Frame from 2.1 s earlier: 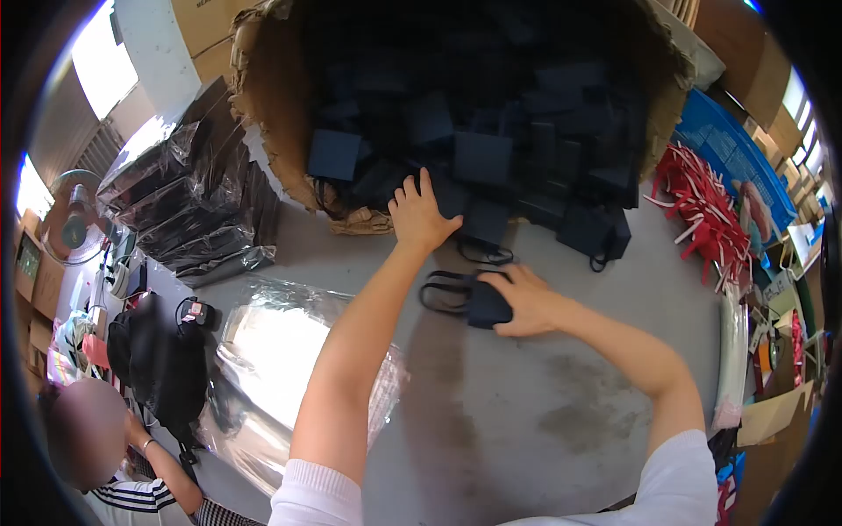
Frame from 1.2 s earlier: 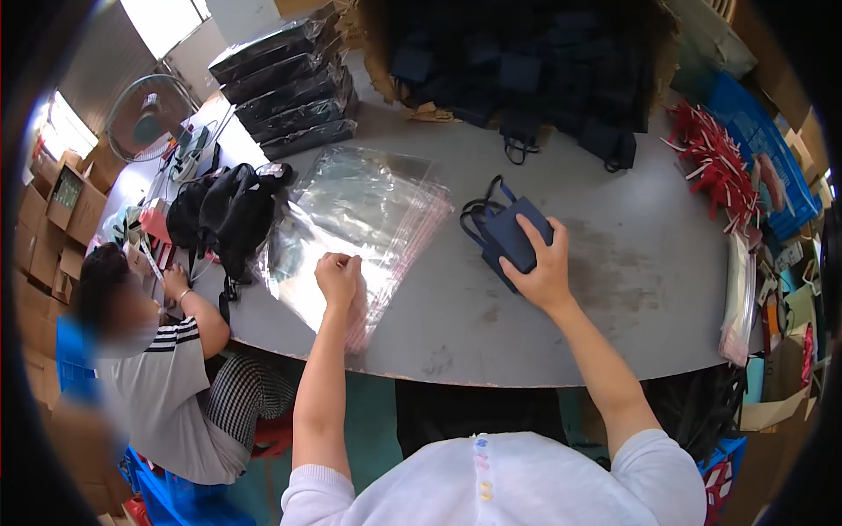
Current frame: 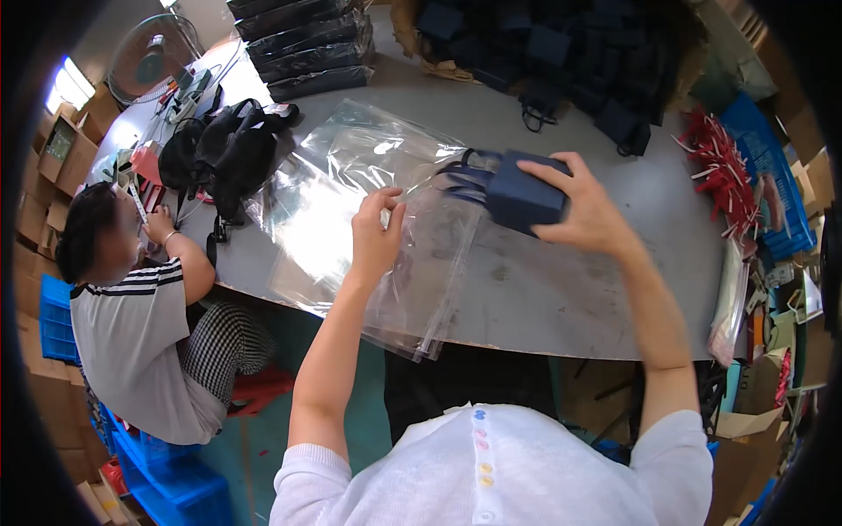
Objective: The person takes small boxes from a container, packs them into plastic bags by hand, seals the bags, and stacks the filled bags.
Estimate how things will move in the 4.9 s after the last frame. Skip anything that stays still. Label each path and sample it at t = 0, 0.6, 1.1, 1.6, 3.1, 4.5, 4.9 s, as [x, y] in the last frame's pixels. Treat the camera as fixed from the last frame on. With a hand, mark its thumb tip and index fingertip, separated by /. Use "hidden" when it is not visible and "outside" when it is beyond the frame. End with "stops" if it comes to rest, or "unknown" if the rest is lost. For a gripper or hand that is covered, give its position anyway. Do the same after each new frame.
clear plastic bag: [388, 243] [459, 230] [498, 220] [515, 191] [495, 227] [491, 225] [483, 222]
small navy box with handles: [529, 192] [442, 206] [498, 140] [492, 133] stops
small navy box with handles: hidden hidden hidden [635, 111] [661, 242] [458, 163] [456, 163]
left hand: [405, 205]/[399, 206] [540, 263]/[551, 243] [432, 201]/[430, 204] [435, 118]/[426, 101] [475, 231]/[476, 218] [460, 249]/[460, 250] [445, 239]/[447, 244]
right hand: [545, 225]/[533, 164] [452, 240]/[452, 190] [490, 163]/[522, 132] [625, 152]/[628, 136] [664, 278]/[665, 225] [441, 198]/[473, 147] [485, 211]/[502, 177]

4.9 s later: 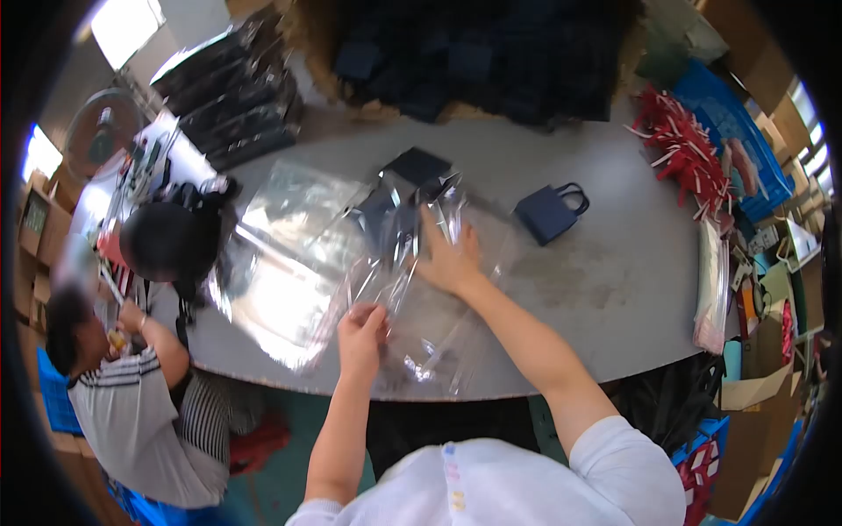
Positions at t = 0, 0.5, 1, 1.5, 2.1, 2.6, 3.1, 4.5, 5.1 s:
clear plastic bag: [428, 270] [427, 260] [433, 260] [427, 257] [427, 257] [433, 270] [426, 281] [446, 301] [457, 301]
small navy box with handles: hidden hidden [620, 198] [613, 267] [599, 277] [568, 304] [426, 293] [393, 305] [407, 310]
small navy box with handles: [545, 214] [545, 214] [545, 214] [561, 213] [545, 312] [556, 320] hidden hidden hidden
left hand: [382, 305]/[385, 309] [349, 250]/[348, 261] [440, 236]/[436, 237] [560, 238]/[561, 187] [479, 328]/[476, 281] [415, 309]/[412, 308] [395, 310]/[392, 311] [376, 348]/[372, 344] [394, 363]/[393, 361]
right hand: [422, 263]/[435, 224] [511, 18]/outside [603, 112]/[615, 79] [633, 273]/[639, 272] [586, 294]/[617, 262] [572, 334]/[583, 274] [455, 317]/[428, 268] [385, 336]/[401, 292] [399, 341]/[407, 302]

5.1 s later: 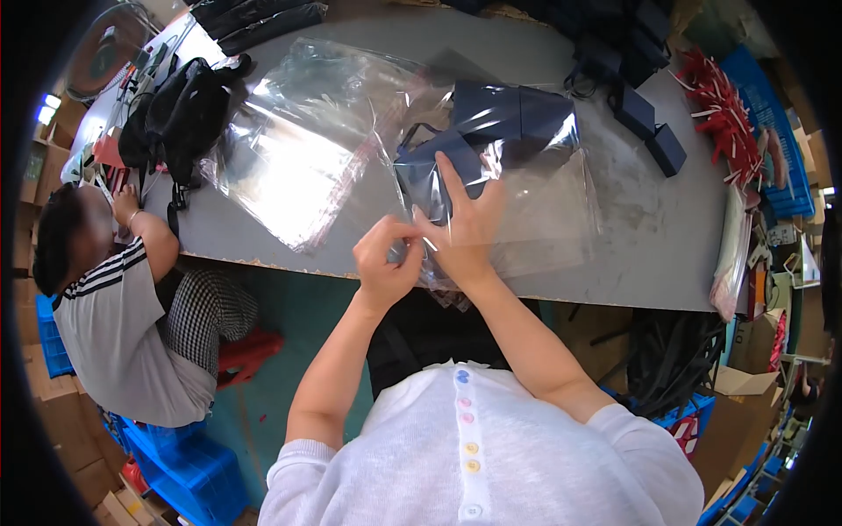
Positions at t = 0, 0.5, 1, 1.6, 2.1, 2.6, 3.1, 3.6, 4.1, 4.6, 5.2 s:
clear plastic bag: [493, 178] [496, 179] [496, 173] [494, 179] [503, 181] [497, 168] [481, 146] [453, 139] [468, 136] [450, 127] [451, 131]
small navy box with handles: [441, 171] [453, 170] [453, 166] [447, 175] [458, 174] [452, 166] [404, 122] [377, 102] stops
small navy box with handles: [634, 112] [634, 112] [634, 112] [634, 112] [634, 112] [634, 112] [634, 112] [634, 112] [632, 109] [606, 41] [592, 60]
left hand: [416, 235]/[416, 230] [441, 225]/[443, 217] [446, 230]/[448, 221] [439, 230]/[438, 226] [474, 239]/[473, 235] [480, 249]/[478, 247] [468, 230]/[468, 224] [409, 205]/[410, 202] [492, 180]/[504, 122] [453, 170]/[461, 153] [448, 158]/[458, 147]
right hand: [424, 211]/[443, 161] [442, 215]/[464, 156] [443, 210]/[460, 152] [435, 213]/[453, 152] [458, 231]/[474, 160] [474, 220]/[468, 206] [444, 171]/[439, 151] [495, 125]/[511, 100] [631, 128]/[627, 88] [622, 58]/[623, 22] [613, 85]/[600, 34]

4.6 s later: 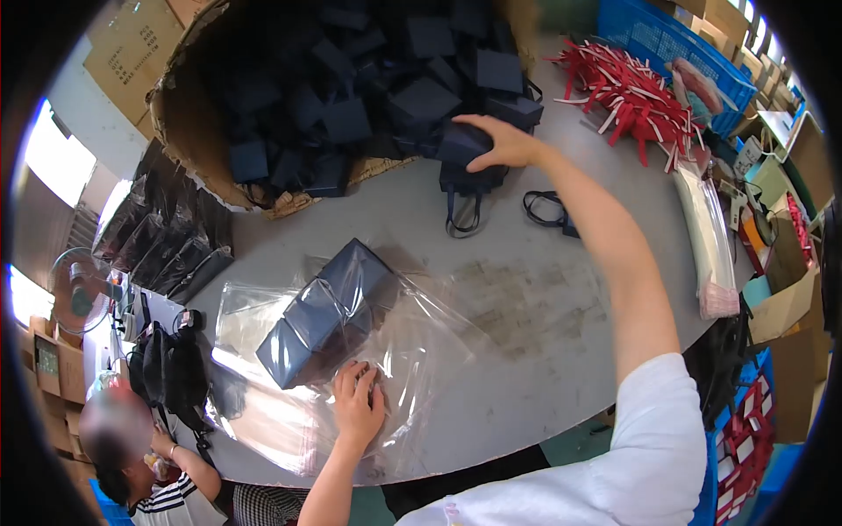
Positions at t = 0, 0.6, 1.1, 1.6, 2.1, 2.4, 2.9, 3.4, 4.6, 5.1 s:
clear plastic bag: [366, 342] [363, 351] [349, 374] [354, 380] [341, 392] [359, 363] [349, 379] [363, 346] [377, 377] [363, 363]
small navy box with handles: [466, 145] [463, 178] [479, 184] [500, 222] [398, 331] [400, 316] [395, 303] stops
small navy box with handles: [586, 211] [586, 211] [586, 211] [586, 211] [586, 211] [586, 211] [586, 211] [587, 213] [558, 354] [554, 372]
small navy box with handles: hidden hidden hidden hidden [510, 217] [510, 217] [510, 217] [510, 217] [548, 370] [539, 393]
left hand: [379, 389]/[378, 373] [368, 386]/[369, 376] [338, 400]/[337, 393] [350, 399]/[348, 387] [370, 397]/[368, 385] [461, 419]/[443, 394] [437, 447]/[424, 423] [470, 375]/[464, 352] [371, 423]/[378, 395] [352, 413]/[346, 397]
right hand: [480, 170]/[462, 119] [488, 204]/[446, 157] [491, 218]/[475, 167] [531, 253]/[498, 208] [398, 384]/[393, 333] [398, 357]/[399, 308] [434, 358]/[444, 318] [568, 258]/[547, 225] [579, 393]/[547, 366] [568, 424]/[548, 381]

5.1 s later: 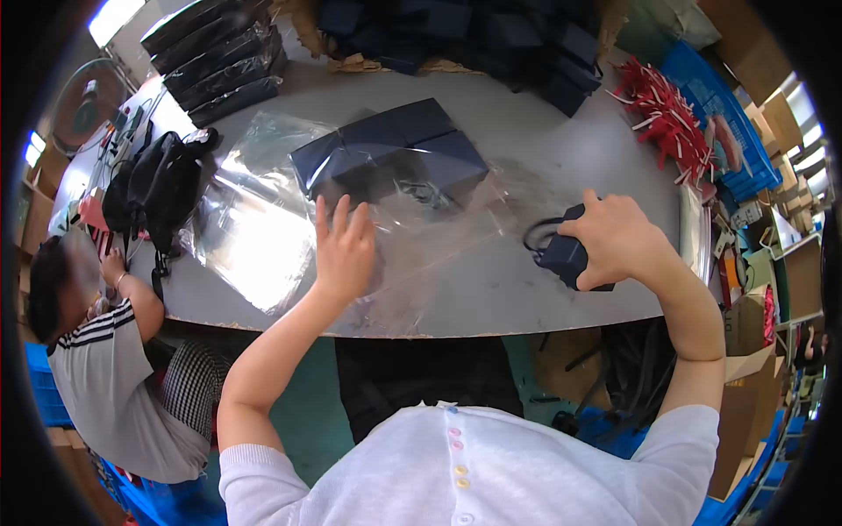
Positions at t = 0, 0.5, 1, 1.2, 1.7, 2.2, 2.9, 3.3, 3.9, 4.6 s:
clear plastic bag: [395, 197] [392, 188] [390, 179] [396, 175] [396, 175] [396, 175] [396, 175] [396, 175] [406, 186] [390, 194]
small navy box with handles: [574, 250] [407, 212] [402, 171] [400, 179] stops
small navy box with handles: hidden hidden [519, 27] [519, 27] [521, 35] [545, 120] [546, 248] [535, 254] [543, 237] [353, 255]
small navy box with handles: hidden hidden [451, 17] [451, 17] [461, 16] [516, 107] [515, 246] [503, 249] hidden hidden
right hand: [592, 279]/[578, 240] [398, 247]/[402, 194] [433, 215]/[432, 206] [523, 117]/[520, 109] [516, 59]/[529, 27] [549, 147]/[560, 102] [547, 292]/[570, 217] [546, 296]/[571, 227] [571, 267]/[547, 216] [365, 286]/[368, 229]

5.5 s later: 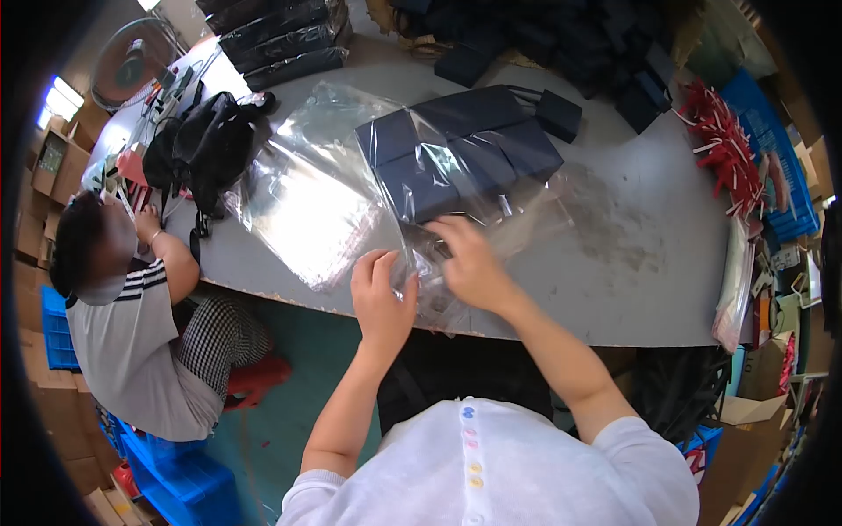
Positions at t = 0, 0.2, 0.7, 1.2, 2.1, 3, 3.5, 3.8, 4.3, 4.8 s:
clear plastic bag: [460, 178] [462, 170] [458, 185] [452, 193] [455, 189] [451, 158] [448, 143] outside outside outside
small navy box with handles: [497, 109] [497, 109] [497, 109] [497, 109] [497, 109] [496, 119] [493, 105] outside hidden hidden
small navy box with handles: [445, 121] [445, 121] [445, 121] [445, 121] [445, 121] [442, 125] [439, 115] outside hidden hidden
small navy box with handles: [388, 139] [388, 139] [388, 139] [388, 139] [388, 139] [387, 135] [381, 125] outside hidden hidden
small navy box with handles: [529, 151] [529, 151] [529, 151] [529, 151] [529, 151] [513, 158] [511, 144] outside hidden hidden
small navy box with handles: [478, 167] [478, 167] [478, 167] [478, 167] [478, 167] [453, 168] [451, 154] outside hidden hidden
small navy box with handles: [418, 189] [413, 191] [413, 191] [413, 191] [413, 191] [392, 178] [386, 163] [233, 14] hidden hidden
left hand: [417, 275]/[410, 263] [520, 255]/[524, 235] [481, 272]/[486, 258] [485, 278]/[487, 274] [356, 368]/[353, 345] [361, 197]/[365, 205] [370, 176]/[357, 159] [189, 74]/[197, 59] [278, 216]/[278, 201] [467, 89]/[455, 56]
right hand: [466, 255]/[445, 224] [532, 214]/[518, 195] [492, 233]/[491, 229] [479, 178]/[477, 165] [527, 166]/[514, 147] [571, 162]/[565, 172] [545, 144]/[539, 147] outside outside [576, 138]/[549, 92]

